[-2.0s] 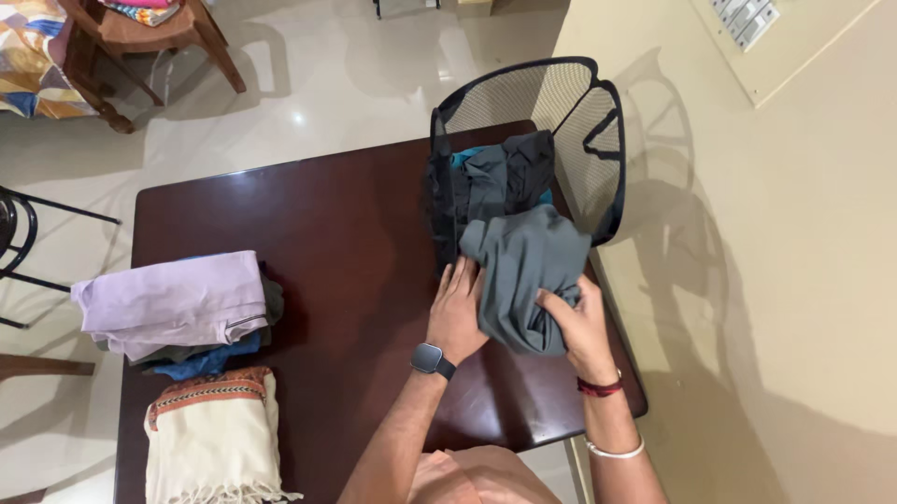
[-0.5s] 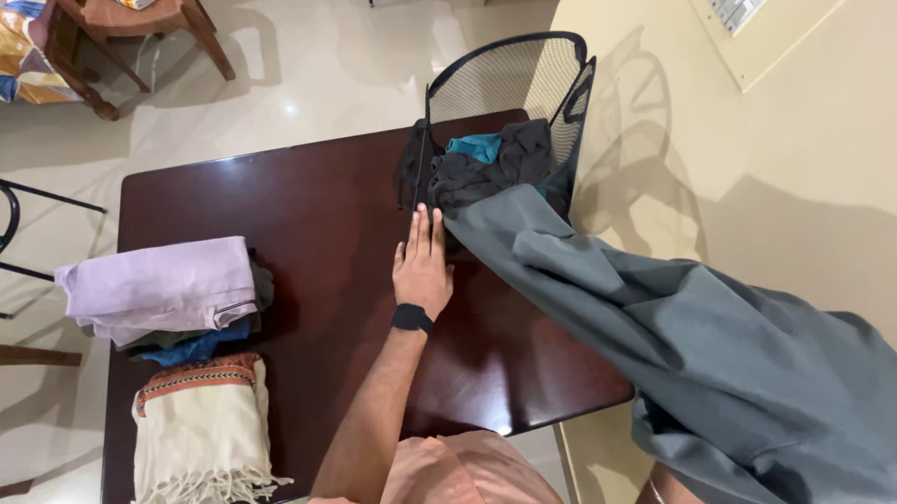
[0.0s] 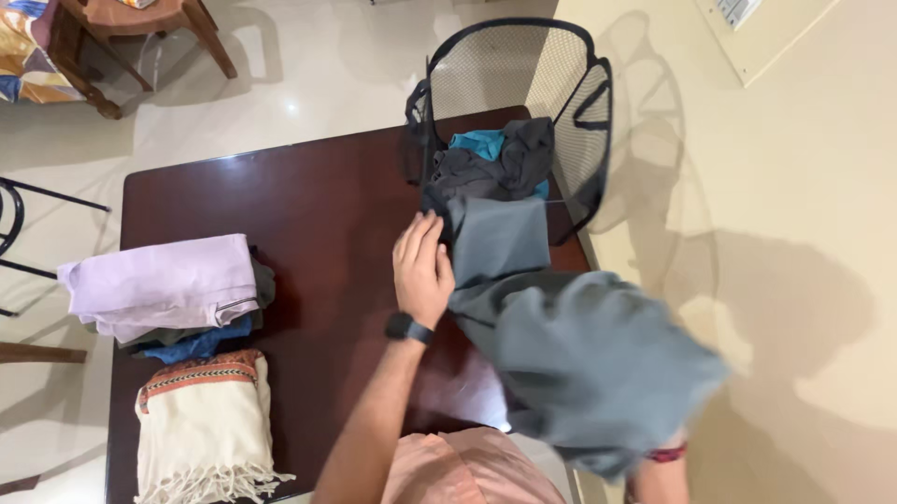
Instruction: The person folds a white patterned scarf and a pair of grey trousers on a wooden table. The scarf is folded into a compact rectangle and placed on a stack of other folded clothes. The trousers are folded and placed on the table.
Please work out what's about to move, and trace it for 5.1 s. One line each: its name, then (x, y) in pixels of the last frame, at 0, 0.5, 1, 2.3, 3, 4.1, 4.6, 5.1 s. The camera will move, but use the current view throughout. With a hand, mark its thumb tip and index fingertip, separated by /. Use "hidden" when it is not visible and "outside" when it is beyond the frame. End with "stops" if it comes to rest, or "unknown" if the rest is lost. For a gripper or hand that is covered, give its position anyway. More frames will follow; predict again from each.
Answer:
grey trousers: (582, 350) (496, 329) (506, 294) (377, 377) (361, 378) (364, 396) (368, 399) (377, 399)
left hand: (443, 250)/(437, 220) (483, 251)/(486, 217) (485, 365)/(468, 366) (364, 398)/(355, 355) (369, 409)/(373, 397) (322, 415)/(331, 376) (302, 390)/(293, 385) (287, 395)/(283, 387)
right hand: (622, 396)/(634, 336) (514, 404)/(513, 364) (516, 362)/(516, 339) (418, 443)/(399, 433) (406, 410)/(399, 387) (413, 425)/(401, 389) (431, 394)/(435, 382) (443, 425)/(452, 400)

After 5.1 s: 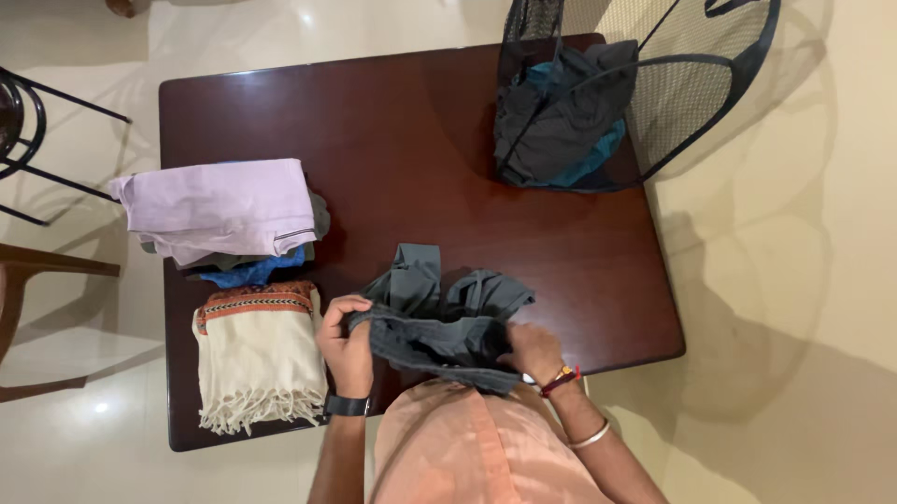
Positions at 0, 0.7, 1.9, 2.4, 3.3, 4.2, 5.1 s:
grey trousers: (446, 330) (435, 309) (430, 295) (442, 284) (464, 296) (455, 310) (454, 284)
left hand: (367, 321)/(366, 312) (330, 312)/(326, 292) (412, 313)/(399, 289) (469, 332)/(448, 295) (361, 302)/(349, 291) (365, 331)/(343, 330) (441, 308)/(436, 284)
right hand: (502, 360)/(510, 337) (565, 287)/(549, 282) (492, 355)/(487, 336) (481, 329)/(484, 312) (636, 248)/(641, 246) (593, 298)/(605, 280) (486, 305)/(491, 278)

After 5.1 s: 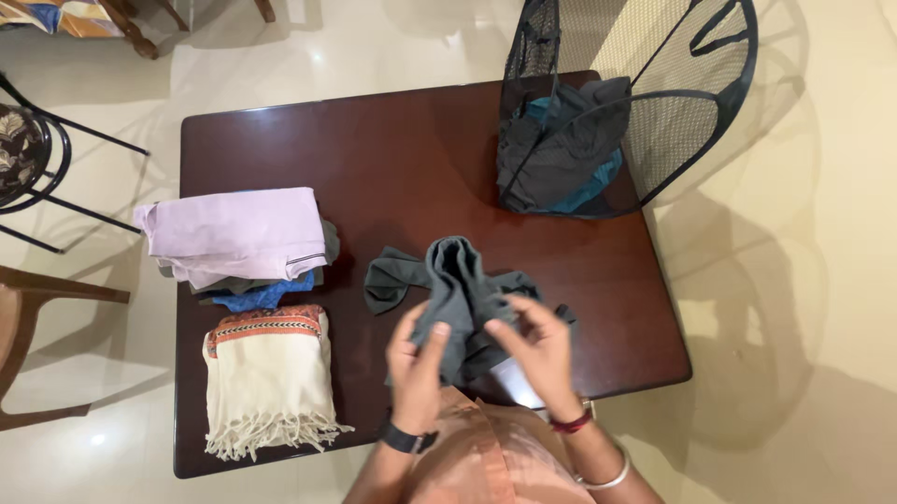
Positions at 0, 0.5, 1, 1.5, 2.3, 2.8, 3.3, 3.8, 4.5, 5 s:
grey trousers: (457, 305) (462, 301) (451, 311) (452, 315) (480, 337) (488, 298) (519, 223) (605, 196) (671, 216) (705, 195)
left hand: (445, 328)/(440, 305) (452, 342)/(435, 297) (413, 336)/(409, 320) (433, 356)/(425, 322) (460, 358)/(453, 326) (434, 292)/(417, 265) (414, 268)/(427, 257) (433, 268)/(426, 254) (437, 311)/(431, 289) (400, 268)/(400, 264)
right hand: (489, 325)/(493, 299) (463, 350)/(454, 315) (457, 379)/(451, 338) (486, 366)/(484, 349) (515, 330)/(532, 319) (535, 274)/(541, 242) (633, 172)/(621, 135) (816, 123)/(757, 91) outside/(872, 125) outside

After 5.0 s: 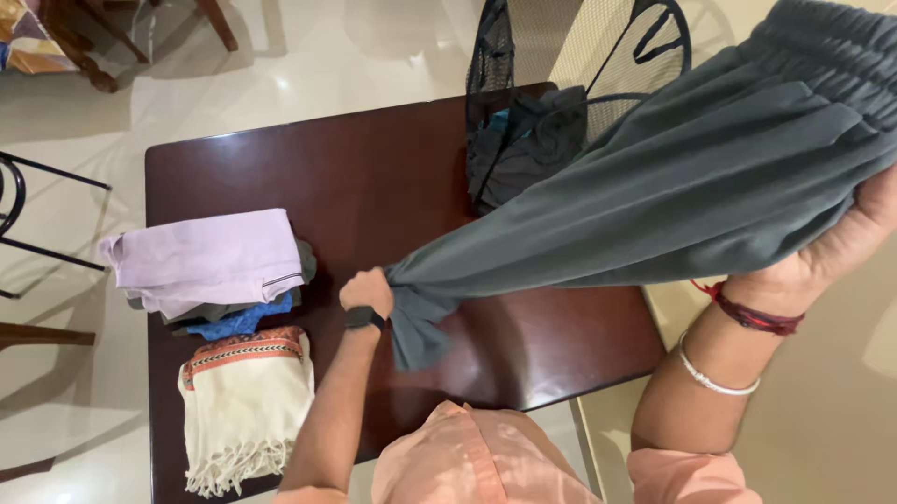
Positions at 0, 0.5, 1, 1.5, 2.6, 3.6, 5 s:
grey trousers: (666, 196) (658, 209) (480, 306) (477, 311) (495, 334) (519, 348) (477, 268)
left hand: (381, 281)/(381, 276) (370, 270)/(380, 242) (432, 316)/(435, 269) (460, 371)/(471, 311) (449, 324)/(419, 299) (483, 305)/(456, 311) (480, 334)/(480, 299)
right hand: (891, 149)/(846, 110) (891, 155)/(842, 129) (570, 339)/(564, 303) (545, 317)/(547, 298) (603, 413)/(622, 388) (641, 421)/(656, 406) (532, 394)/(546, 377)

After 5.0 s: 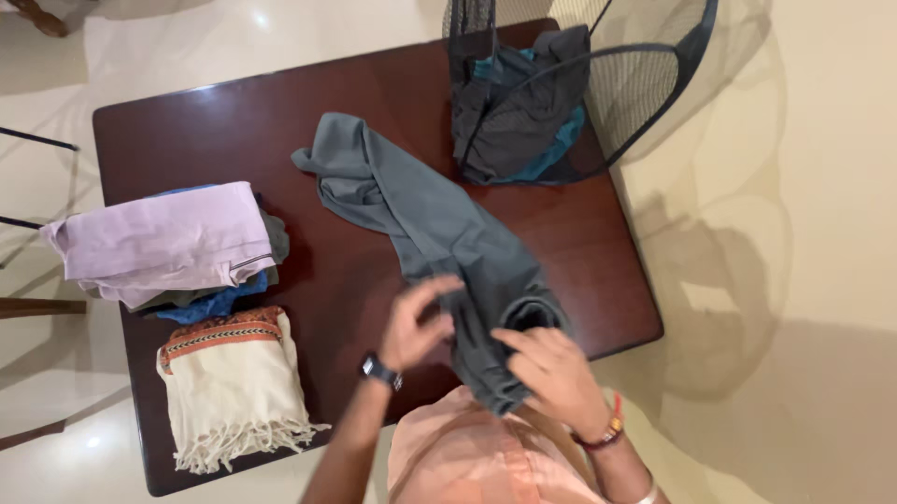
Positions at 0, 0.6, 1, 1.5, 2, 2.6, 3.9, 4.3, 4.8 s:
grey trousers: (448, 252) (413, 252) (396, 251) stops
left hand: (456, 321)/(455, 283) (451, 375)/(452, 339) (433, 346)/(425, 328) (416, 347)/(407, 342) (395, 341)/(402, 313) (414, 345)/(418, 308) (413, 358)/(413, 312) stops
right hand: (509, 387)/(523, 370) (459, 373)/(463, 344) (462, 356)/(458, 305) (429, 363)/(437, 331) (491, 320)/(489, 310) (424, 364)/(427, 342) (430, 352)/(426, 346) (434, 351)/(436, 347) (437, 347)/(451, 350)

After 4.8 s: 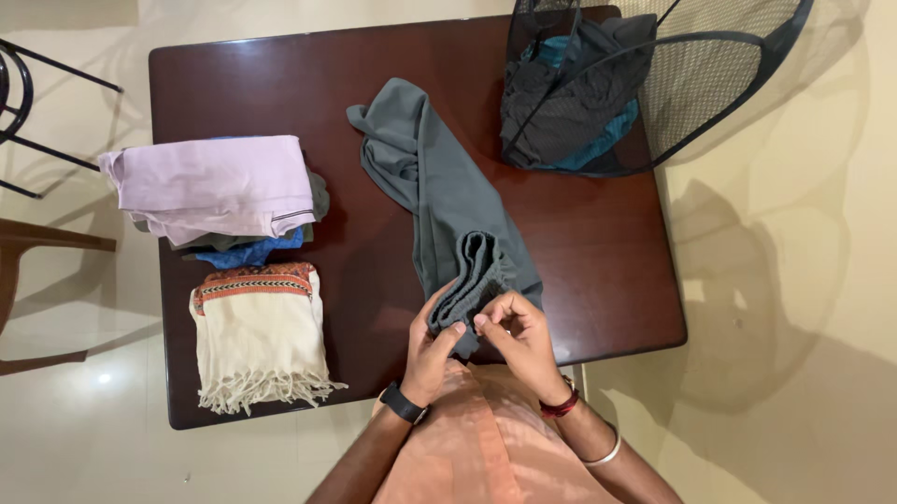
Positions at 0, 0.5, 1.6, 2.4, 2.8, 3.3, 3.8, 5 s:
grey trousers: (451, 217) (454, 236) (504, 259) (553, 271) (479, 260) (459, 292) (456, 291) (451, 285)
left hand: (460, 325)/(460, 281) (434, 349)/(456, 313) (501, 393)/(505, 317) (474, 286)/(458, 244) (487, 293)/(478, 263) (418, 301)/(431, 269) (394, 283)/(396, 263) (361, 290)/(378, 289)
right hand: (481, 319)/(496, 323) (501, 328)/(525, 261) (576, 347)/(570, 291) (639, 261)/(649, 225) (479, 347)/(492, 275) (509, 292)/(520, 235) (528, 272)/(512, 255) (529, 265)/(526, 256)

